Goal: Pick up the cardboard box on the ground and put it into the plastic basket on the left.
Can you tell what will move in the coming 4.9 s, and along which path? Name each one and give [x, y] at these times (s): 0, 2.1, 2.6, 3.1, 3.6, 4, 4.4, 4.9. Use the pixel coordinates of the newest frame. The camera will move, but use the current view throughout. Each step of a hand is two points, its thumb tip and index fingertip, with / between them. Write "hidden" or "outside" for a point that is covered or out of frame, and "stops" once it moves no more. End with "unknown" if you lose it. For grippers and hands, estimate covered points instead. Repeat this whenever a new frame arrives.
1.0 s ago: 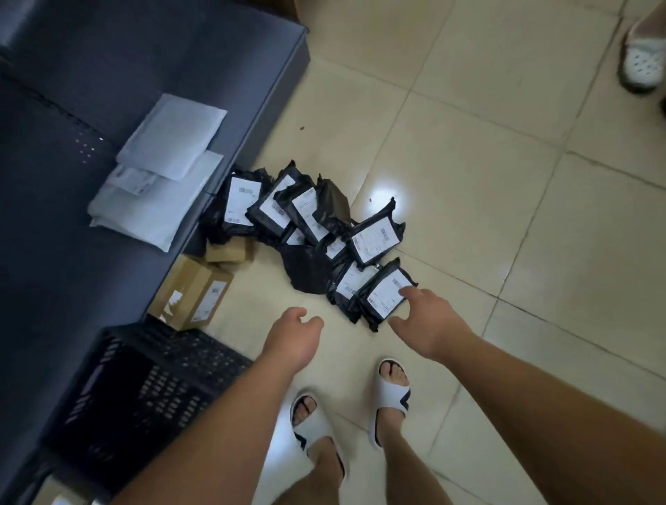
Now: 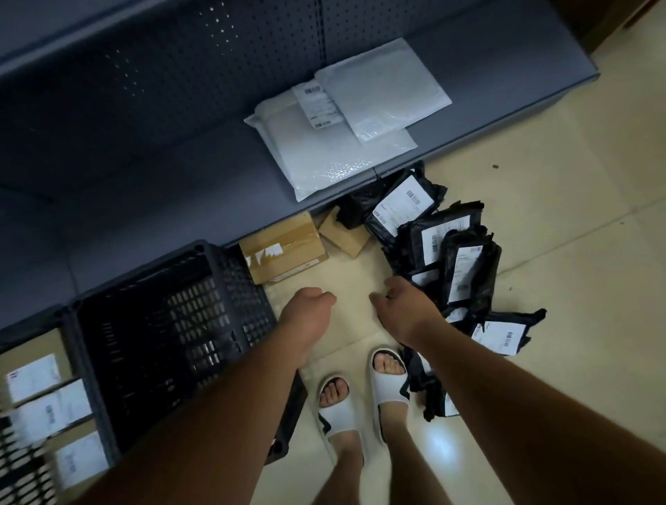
small cardboard box with white label: [344, 232] [358, 263] [353, 292] [356, 316] [314, 356] outside outside outside
right hand: [373, 292]/[385, 281] [372, 273]/[373, 276] [377, 289]/[374, 285] [396, 292]/[390, 297] [342, 292]/[339, 308] [152, 450]/[165, 464] outside outside

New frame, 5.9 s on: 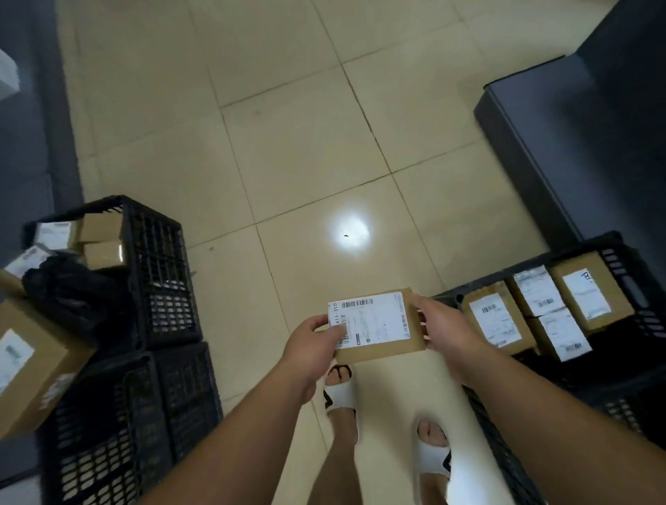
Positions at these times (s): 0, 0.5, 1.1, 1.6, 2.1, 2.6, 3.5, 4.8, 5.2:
small cardboard box with white label: [376, 325] [444, 288] [572, 318] [576, 314] [558, 300] [551, 289] stops
left hand: [341, 329]/[337, 319] [423, 270]/[419, 262] [576, 287]/[577, 284] [580, 293]/[573, 283] [579, 294]/[561, 280] [556, 294]/[548, 276] outside outside outside
right hand: [408, 292]/[396, 309] [503, 272]/[476, 288] [653, 328]/[606, 329] [623, 335]/[605, 331] [596, 316]/[580, 325] [588, 302]/[575, 308] outside outside outside

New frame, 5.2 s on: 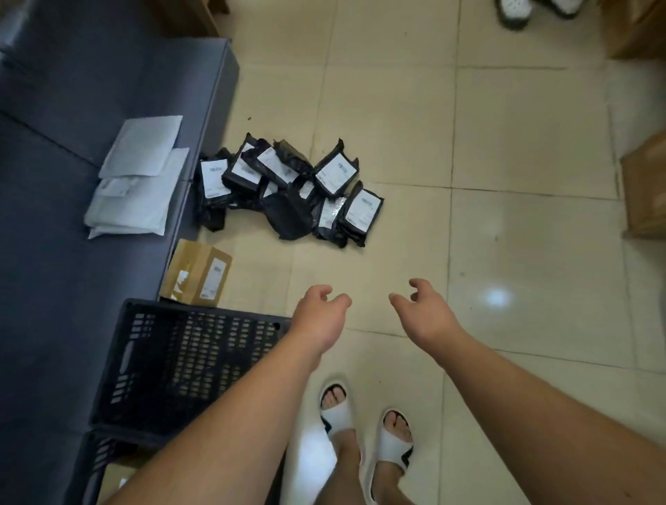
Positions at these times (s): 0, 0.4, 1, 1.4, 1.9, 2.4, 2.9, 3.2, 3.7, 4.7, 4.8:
larger taped cardboard box with white label: [197, 274] [197, 274] [197, 274] [197, 274] [197, 274] [197, 274] [197, 274] [184, 271] [189, 259] [152, 235] [152, 241]
left hand: [346, 294]/[332, 282] [379, 217]/[365, 213] [315, 150]/[309, 154] [252, 174]/[244, 183] [192, 239]/[188, 250] [171, 261]/[169, 273] [177, 271]/[173, 288] [184, 283]/[178, 302] [182, 271]/[177, 291] [128, 263]/[125, 266] [122, 271]/[120, 273]
right hand: [395, 291]/[412, 279] [421, 220]/[437, 219] [361, 138]/[376, 137] [290, 141]/[301, 141] [216, 191]/[225, 184] [191, 228]/[196, 222] [200, 244]/[205, 237] [204, 250]/[208, 244] [198, 238]/[200, 237] [122, 188]/[129, 193] [117, 193]/[126, 198]

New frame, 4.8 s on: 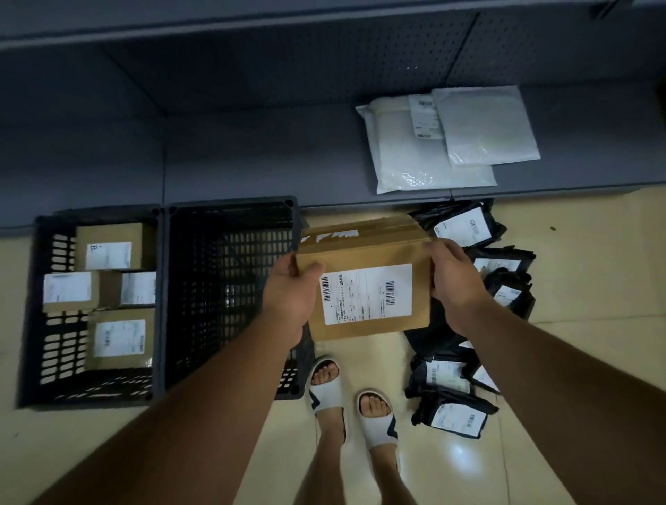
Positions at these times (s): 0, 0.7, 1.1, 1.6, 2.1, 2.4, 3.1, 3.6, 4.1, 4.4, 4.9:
larger taped cardboard box with white label: [365, 279] [262, 370] [137, 473] outside outside outside outside outside outside [27, 362] [70, 345]
left hand: [320, 262]/[317, 258] [179, 387]/[182, 381] outside outside outside outside outside outside outside outside/[0, 351] [39, 339]/[48, 334]
right hand: [423, 242]/[417, 242] [280, 318]/[281, 331] [98, 427]/[132, 409] outside outside outside outside outside [33, 352]/[54, 340] [66, 345]/[89, 337] [105, 336]/[125, 333]

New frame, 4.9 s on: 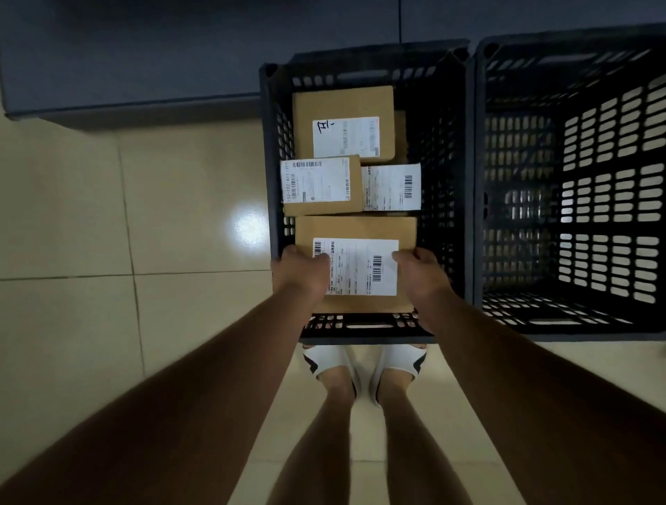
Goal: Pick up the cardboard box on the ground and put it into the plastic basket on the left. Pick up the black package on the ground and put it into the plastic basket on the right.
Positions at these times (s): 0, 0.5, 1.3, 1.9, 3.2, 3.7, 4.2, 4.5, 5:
larger taped cardboard box with white label: [356, 264] [343, 257] [351, 257] [351, 257] hidden hidden hidden hidden hidden
left hand: [320, 254]/[308, 249] [329, 265]/[309, 248] [350, 259]/[328, 223] [482, 271]/[478, 185] outside outside outside outside outside
right hand: [398, 252]/[403, 250] [383, 245]/[389, 238] [426, 228]/[442, 208] [629, 262]/[654, 222] outside outside outside outside outside

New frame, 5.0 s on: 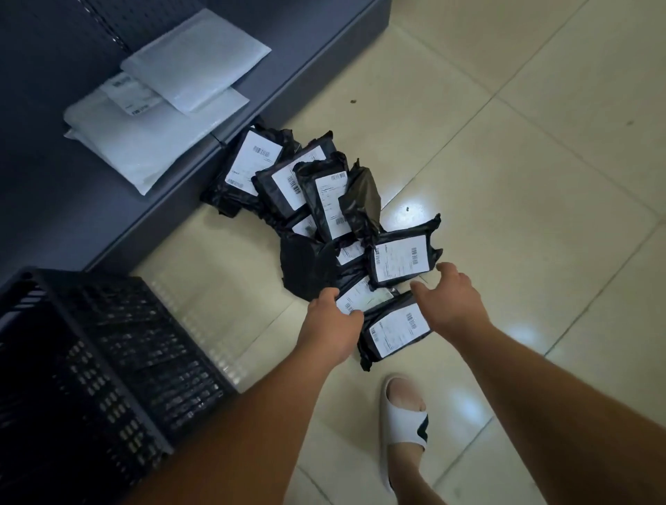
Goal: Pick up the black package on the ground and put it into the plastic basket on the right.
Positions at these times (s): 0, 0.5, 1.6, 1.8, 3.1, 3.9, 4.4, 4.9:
black plastic package with white label: [402, 256] [402, 256] [397, 261] [394, 263] [187, 279] outside outside [51, 361]
left hand: [357, 308]/[340, 288] [377, 276]/[362, 262] [374, 268]/[369, 264] [372, 271]/[359, 262] [150, 293]/[155, 291] outside outside [36, 382]/[38, 374]
right hand: [416, 279]/[439, 266] [419, 262]/[430, 258] [410, 252]/[411, 255] [406, 255]/[406, 259] [222, 263]/[222, 259] outside [3, 360]/[3, 360] [53, 348]/[56, 348]

